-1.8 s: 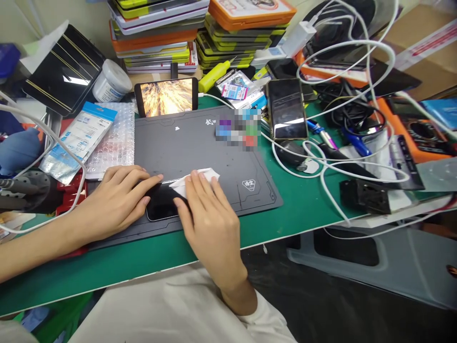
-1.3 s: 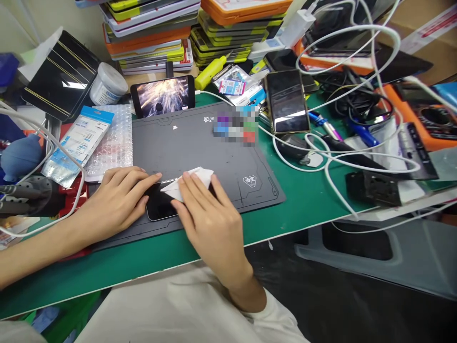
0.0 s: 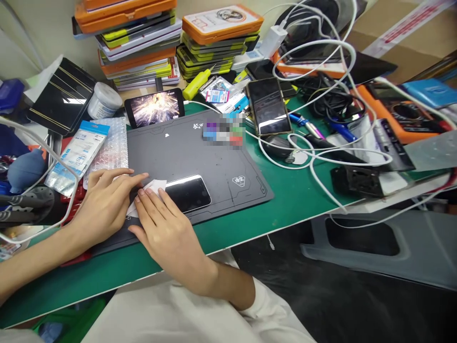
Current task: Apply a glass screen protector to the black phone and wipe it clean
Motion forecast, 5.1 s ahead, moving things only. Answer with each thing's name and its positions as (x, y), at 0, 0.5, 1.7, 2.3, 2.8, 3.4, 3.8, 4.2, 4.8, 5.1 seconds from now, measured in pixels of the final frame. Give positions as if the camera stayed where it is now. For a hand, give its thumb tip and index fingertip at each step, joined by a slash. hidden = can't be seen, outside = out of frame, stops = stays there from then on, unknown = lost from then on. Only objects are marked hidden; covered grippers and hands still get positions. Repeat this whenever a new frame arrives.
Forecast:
white cleaning wipe: (147, 195) (188, 182) (158, 210) (196, 200) (160, 191) (192, 187) (179, 212) (150, 203) (172, 184) (193, 182)
left hand: (124, 193)/(150, 174) (126, 192)/(147, 179) (127, 194)/(148, 180) (130, 193)/(148, 179) (129, 193)/(147, 181) (132, 194)/(149, 181) (131, 196)/(151, 181) (130, 196)/(150, 182) (130, 197)/(152, 186) (142, 205)/(155, 193)
right hand: (131, 224)/(135, 199) (176, 198)/(170, 182) (140, 242)/(146, 216) (195, 215)/(185, 199) (138, 219)/(150, 192) (181, 206)/(182, 177) (164, 237)/(168, 209) (135, 234)/(139, 209) (154, 216)/(158, 186) (178, 204)/(178, 182)

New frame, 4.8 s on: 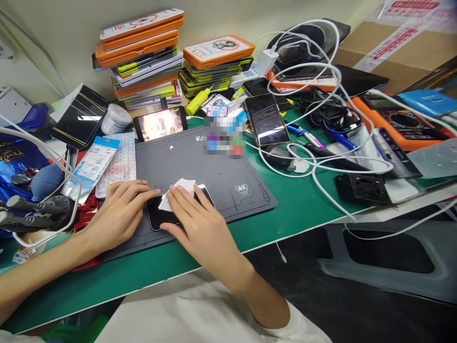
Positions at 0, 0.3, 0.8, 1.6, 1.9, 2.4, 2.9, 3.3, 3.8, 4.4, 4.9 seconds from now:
white cleaning wipe: (179, 192) (198, 191) (226, 195) (203, 204) (202, 201) (203, 202) (204, 200) (205, 200) (204, 200) (204, 201) (210, 201)
left hand: (139, 205)/(159, 194) (150, 212)/(162, 201) (160, 226)/(164, 200) (161, 227)/(159, 207) (162, 228)/(161, 206) (155, 224)/(165, 207) (154, 223)/(164, 207) (153, 224)/(172, 207) stops
right hand: (161, 222)/(165, 194) (184, 211)/(184, 190) (224, 190)/(219, 195) (209, 203)/(202, 205) (209, 202)/(202, 205) (210, 201)/(202, 203) stops

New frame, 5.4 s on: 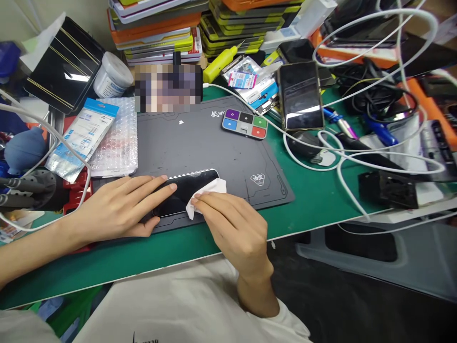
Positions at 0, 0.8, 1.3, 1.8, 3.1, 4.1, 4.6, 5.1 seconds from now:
white cleaning wipe: (206, 194) (183, 204) (173, 203) (165, 201) (159, 187) (161, 203) (168, 206) (202, 199)
left hand: (156, 210)/(170, 187) (136, 192)/(164, 173) (136, 190)/(164, 175) (134, 191)/(166, 174) (132, 191)/(162, 169) (131, 192)/(161, 175) stops
right hand: (205, 204)/(191, 206) (188, 218)/(173, 217) (179, 215)/(161, 217) (171, 215)/(154, 215) (146, 210)/(142, 197) (154, 224)/(150, 214) (168, 223)/(158, 219) (206, 214)/(192, 207)

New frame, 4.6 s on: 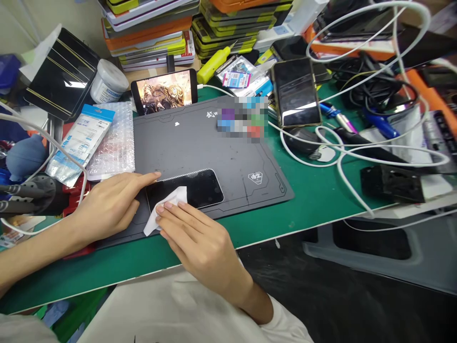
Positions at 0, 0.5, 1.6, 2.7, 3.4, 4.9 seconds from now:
white cleaning wipe: (166, 208) (199, 199) (200, 174) (209, 176) (211, 180) (210, 180)
left hand: (130, 194)/(157, 178) (132, 195)/(158, 178) (131, 195)/(159, 178) (160, 217)/(165, 177) stops
right hand: (165, 225)/(156, 221) (203, 214)/(189, 208) (196, 189)/(187, 177) (205, 194)/(196, 171) (212, 194)/(200, 181) (212, 195)/(198, 178)

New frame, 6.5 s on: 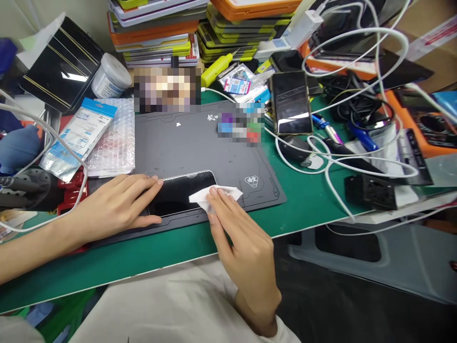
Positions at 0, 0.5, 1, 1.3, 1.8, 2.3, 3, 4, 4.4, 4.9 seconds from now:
white cleaning wipe: (215, 196) (214, 191) (197, 197) (174, 200) (209, 198) (187, 181) (193, 180) (208, 182) (213, 197) (212, 191)
left hand: (159, 219)/(169, 184) (159, 219)/(166, 185) (159, 220)/(167, 184) (160, 217)/(166, 182) (160, 217)/(165, 183) (160, 219)/(161, 185) (160, 218)/(164, 183) (160, 222)/(163, 187) (161, 219)/(161, 186) (161, 222)/(161, 178)
right hand: (213, 216)/(206, 191) (204, 209)/(204, 181) (181, 219)/(184, 196) (162, 223)/(163, 203) (213, 212)/(200, 196) (183, 194)/(173, 183) (180, 198)/(179, 181) (201, 199)/(196, 179) (211, 209)/(202, 192) (213, 202)/(204, 188)

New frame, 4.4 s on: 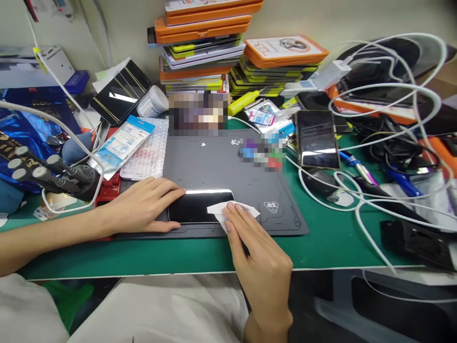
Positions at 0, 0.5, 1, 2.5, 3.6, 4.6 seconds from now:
left hand: (179, 224)/(183, 193) (179, 227)/(184, 186) (179, 221)/(185, 186) (174, 214)/(185, 197) (178, 224)/(183, 204) unknown
right hand: (228, 223)/(223, 204) (231, 217)/(224, 201) (245, 221)/(232, 212) (232, 216)/(225, 201) (222, 224)/(220, 207) (226, 222)/(225, 203)

